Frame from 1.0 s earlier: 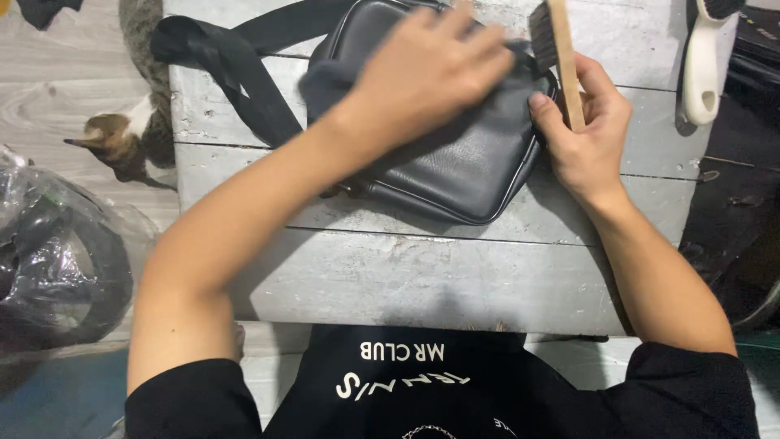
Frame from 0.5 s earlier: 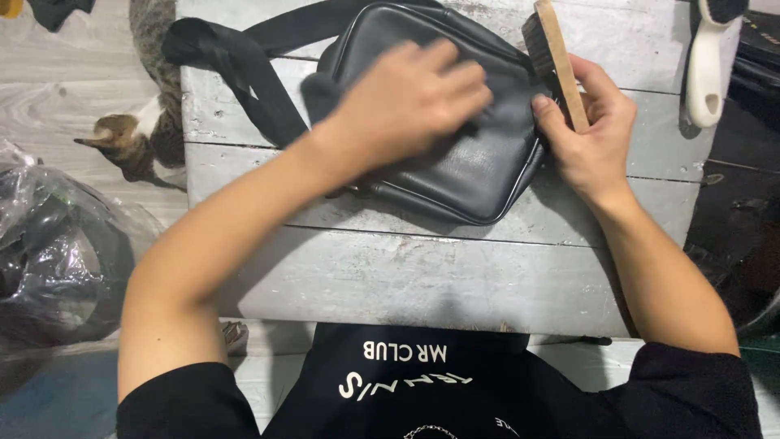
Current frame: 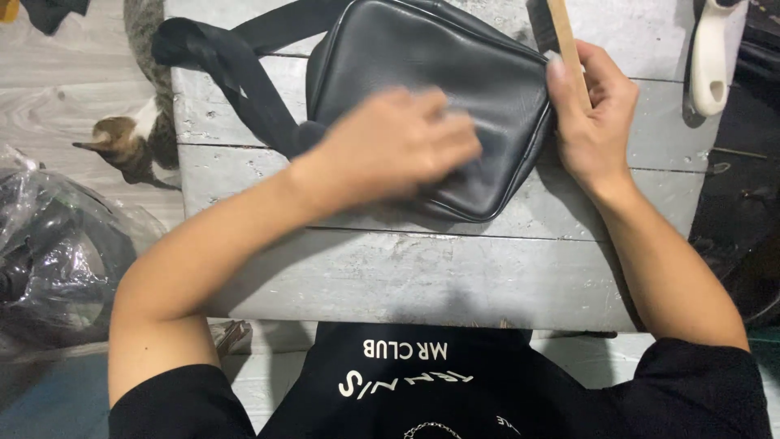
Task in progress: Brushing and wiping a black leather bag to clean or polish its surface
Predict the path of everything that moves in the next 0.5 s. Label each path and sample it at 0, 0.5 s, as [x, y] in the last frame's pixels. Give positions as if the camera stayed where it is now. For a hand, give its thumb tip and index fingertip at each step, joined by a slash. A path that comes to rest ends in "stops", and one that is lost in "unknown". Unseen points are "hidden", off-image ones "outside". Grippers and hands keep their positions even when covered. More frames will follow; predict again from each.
wooden brush: [563, 49] [546, 30]
dark wiping cloth: [378, 156] [447, 99]
left hand: [455, 148]/[458, 146] [500, 76]/[504, 76]

